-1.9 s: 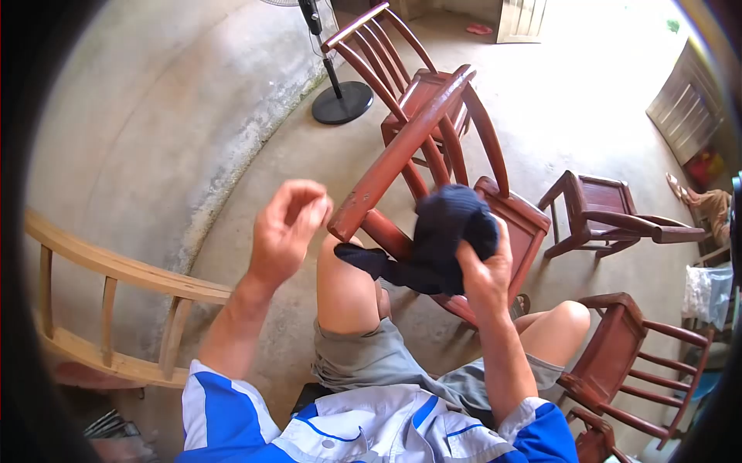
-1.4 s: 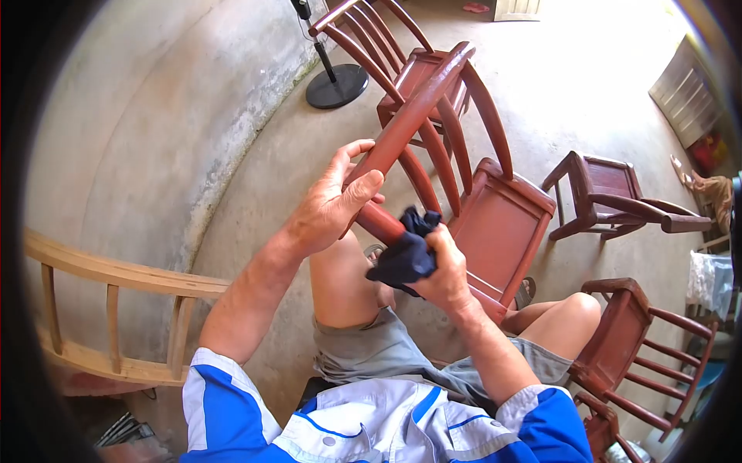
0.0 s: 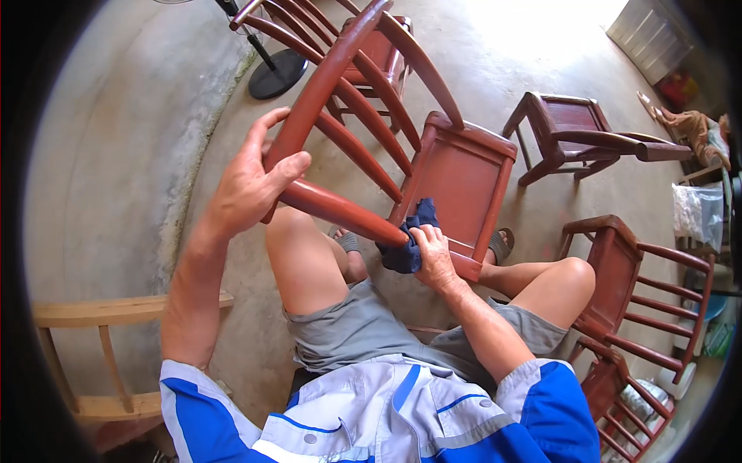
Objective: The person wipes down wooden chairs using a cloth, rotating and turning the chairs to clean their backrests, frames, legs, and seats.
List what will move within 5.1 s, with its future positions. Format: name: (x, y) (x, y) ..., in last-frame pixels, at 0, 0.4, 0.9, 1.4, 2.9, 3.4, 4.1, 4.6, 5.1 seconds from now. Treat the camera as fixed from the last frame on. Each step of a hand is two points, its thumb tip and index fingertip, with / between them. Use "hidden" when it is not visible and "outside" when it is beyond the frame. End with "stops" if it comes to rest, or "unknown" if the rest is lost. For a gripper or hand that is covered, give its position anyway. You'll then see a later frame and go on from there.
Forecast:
dark navy cloth: (408, 241) (399, 207) (348, 162) (377, 186) (341, 159) (402, 220) (354, 86) (400, 163) (368, 119)
red-brown wooden chair: (417, 168) (413, 155) (404, 148) (406, 146) (409, 156) (396, 160) (406, 154) (397, 142) (404, 145)
left hand: (302, 153)/(292, 117) (307, 117)/(302, 105) (299, 111)/(299, 101) (304, 109)/(302, 97) (293, 106)/(295, 99) (300, 109)/(294, 98) (307, 111)/(300, 97) stops
right hand: (411, 257)/(409, 230) (393, 202)/(396, 166) (346, 160)/(358, 128) (374, 185)/(384, 163) (331, 187)/(321, 151) (401, 228)/(389, 219) (343, 99)/(345, 74) (393, 162)/(395, 148) (359, 127)/(367, 102)

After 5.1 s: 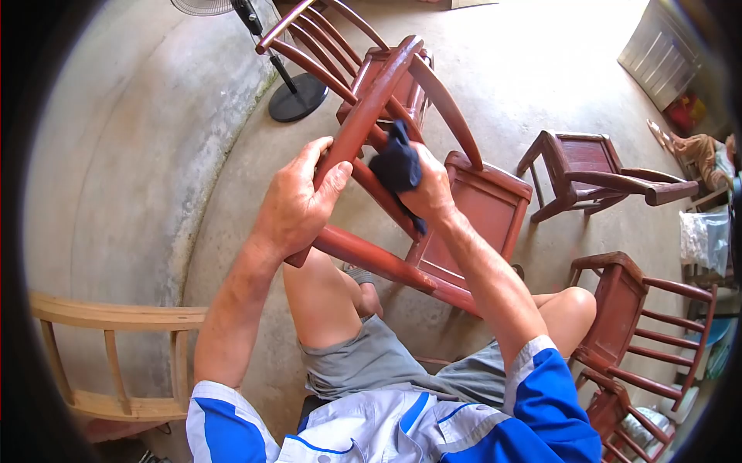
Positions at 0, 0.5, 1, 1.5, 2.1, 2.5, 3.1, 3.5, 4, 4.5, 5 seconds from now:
dark navy cloth: (397, 166) (411, 189) (439, 205) (398, 100) (435, 187) (404, 123) (432, 147) (437, 186) (444, 204) (441, 234) (442, 194)
red-brown wooden chair: (434, 199) (428, 194) (432, 201) (433, 204) (421, 183) (425, 191) (418, 184) (428, 192) (431, 205) (429, 208) (424, 204)
right hand: (388, 172)/(396, 148) (398, 188)/(410, 175) (436, 199)/(442, 182) (385, 103)/(401, 75) (422, 184)/(436, 168) (394, 128)/(414, 98) (415, 154)/(413, 149) (431, 188)/(442, 166) (449, 224)/(451, 210) (462, 245)/(459, 238) (454, 212)/(453, 200)

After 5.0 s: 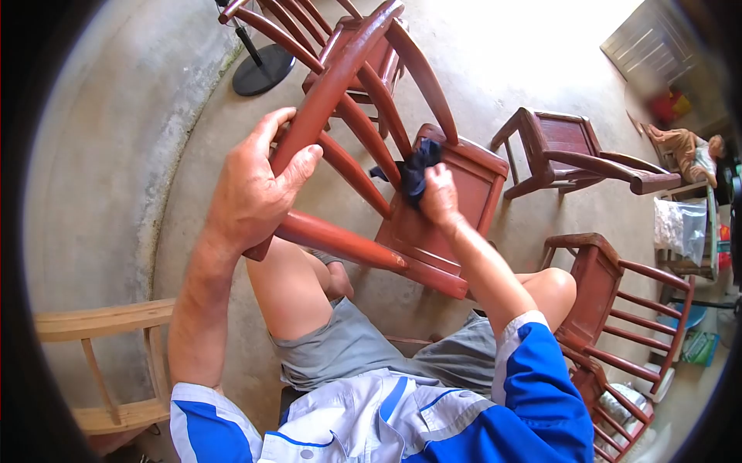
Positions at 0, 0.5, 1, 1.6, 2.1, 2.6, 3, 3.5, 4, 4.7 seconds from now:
dark navy cloth: (415, 169) (410, 225) (459, 173) (440, 244) (464, 175) (431, 247) (387, 280) (463, 297) (408, 290) (351, 259)
left hand: (316, 151)/(301, 116) (313, 152)/(295, 118) (313, 150)/(298, 118) (312, 152)/(298, 119) (313, 148)/(301, 116) (316, 153)/(301, 122) (317, 153)/(299, 122) (313, 151)/(298, 119) (266, 148)/(287, 138) (368, 264)/(356, 244)
right hand: (428, 188)/(427, 175) (433, 242)/(429, 233) (485, 195)/(485, 180) (468, 265)/(466, 252) (494, 191)/(491, 177) (442, 281)/(453, 265) (391, 302)/(390, 284) (484, 293)/(485, 286) (409, 302)/(416, 282) (446, 262)/(451, 251)

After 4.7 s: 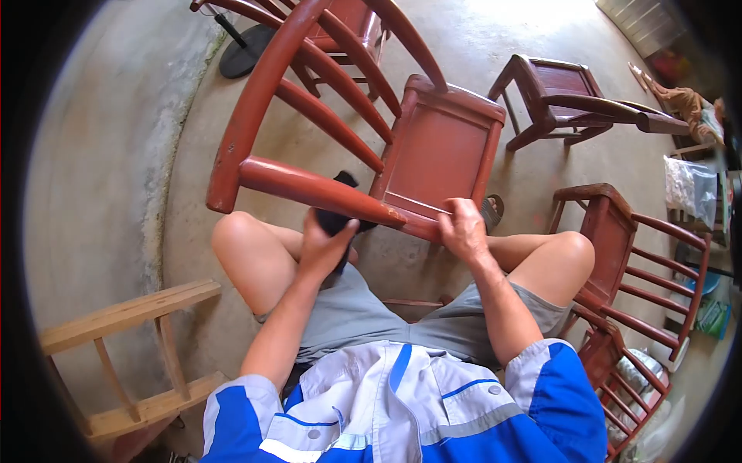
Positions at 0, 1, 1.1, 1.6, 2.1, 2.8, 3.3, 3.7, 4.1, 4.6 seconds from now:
dark navy cloth: (339, 214) (413, 275) (415, 267) (392, 270) (327, 180) (383, 202) (372, 233) (363, 238) (399, 208) outside
red-brown wooden chair: (392, 141) (385, 144) (387, 141) (387, 141) (395, 126) (382, 127) (367, 117) (370, 112) (370, 114) (401, 139)
left hand: (356, 217)/(343, 198) (394, 288)/(402, 257) (397, 276)/(397, 241) (387, 279)/(369, 238) (285, 194)/(295, 169) (286, 126)/(288, 135) (264, 102)/(255, 120) (284, 5)/outside (294, 10)/(259, 13) (338, 31)/(286, 12)
right hand: (444, 212)/(448, 201) (419, 225)/(420, 211) (412, 234)/(406, 217) (401, 285)/(389, 240) (320, 216)/(334, 162) (382, 236)/(389, 200) (371, 258)/(369, 222) (363, 267)/(363, 232) (397, 229)/(404, 195) outside

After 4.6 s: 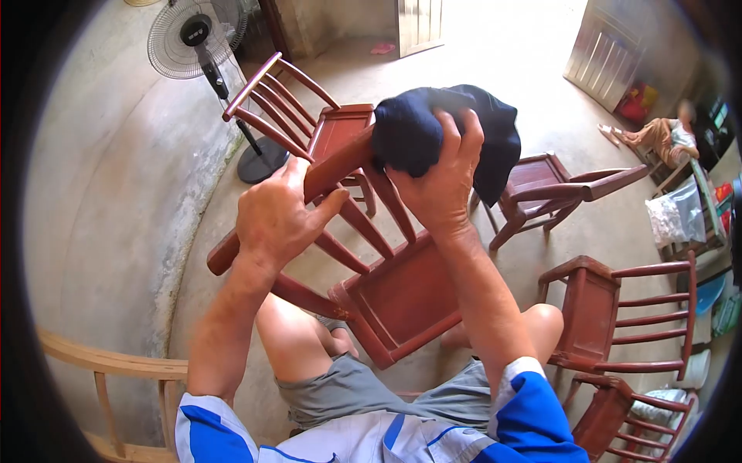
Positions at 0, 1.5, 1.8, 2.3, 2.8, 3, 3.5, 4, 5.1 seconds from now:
dark navy cloth: (441, 133) (439, 256) (431, 249) (460, 195) (444, 286) (438, 263) (424, 285) (291, 168) (486, 270)
red-brown wooden chair: (388, 255) (384, 263) (384, 261) (387, 263) (382, 269) (382, 266) (369, 258) (365, 256) (379, 265)
left hand: (340, 191)/(309, 174) (299, 219)/(274, 202) (304, 208)/(277, 191) (311, 221)/(283, 203) (284, 231)/(259, 216) (299, 213)/(274, 199) (290, 202)/(264, 192) (292, 223)/(265, 198) (270, 219)/(255, 207)
right hand: (399, 160)/(442, 109) (436, 256)/(448, 222) (436, 244)/(436, 204) (484, 175)/(462, 154) (448, 282)/(439, 243) (445, 261)/(465, 231) (438, 285)/(441, 264) (300, 189)/(300, 159) (495, 248)/(494, 240)

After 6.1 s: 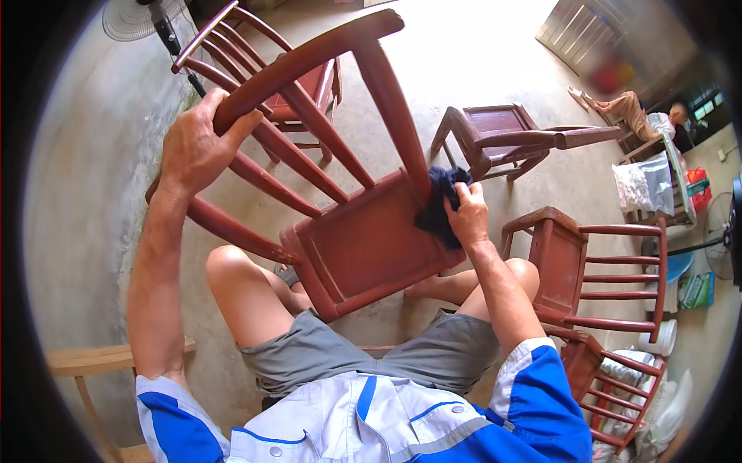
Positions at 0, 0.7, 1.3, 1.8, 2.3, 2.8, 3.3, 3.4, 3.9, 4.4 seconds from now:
dark navy cloth: (441, 204) (394, 209) (330, 274) (377, 196) (361, 241) (333, 252) (374, 207) (369, 216) (351, 257) (359, 251)
red-brown wooden chair: (344, 201) (297, 186) (292, 178) (293, 178) (291, 179) (288, 182) (293, 186) (295, 186) (301, 185) (306, 183)
left hand: (256, 115)/(234, 107) (225, 110)/(200, 113) (229, 105)/(203, 109) (228, 104)/(203, 107) (230, 104)/(204, 107) (229, 105)/(204, 106) (231, 105)/(204, 107) (231, 105)/(204, 107) (224, 127)/(208, 109) (200, 210)/(209, 191)
right hand: (445, 200)/(454, 188) (398, 192)/(406, 186) (331, 278)/(342, 263) (380, 195)/(390, 186) (364, 236)/(371, 223) (339, 259)/(340, 243) (381, 207)/(387, 191) (374, 219)/(381, 202) (352, 268)/(364, 246) (357, 259)/(380, 238)

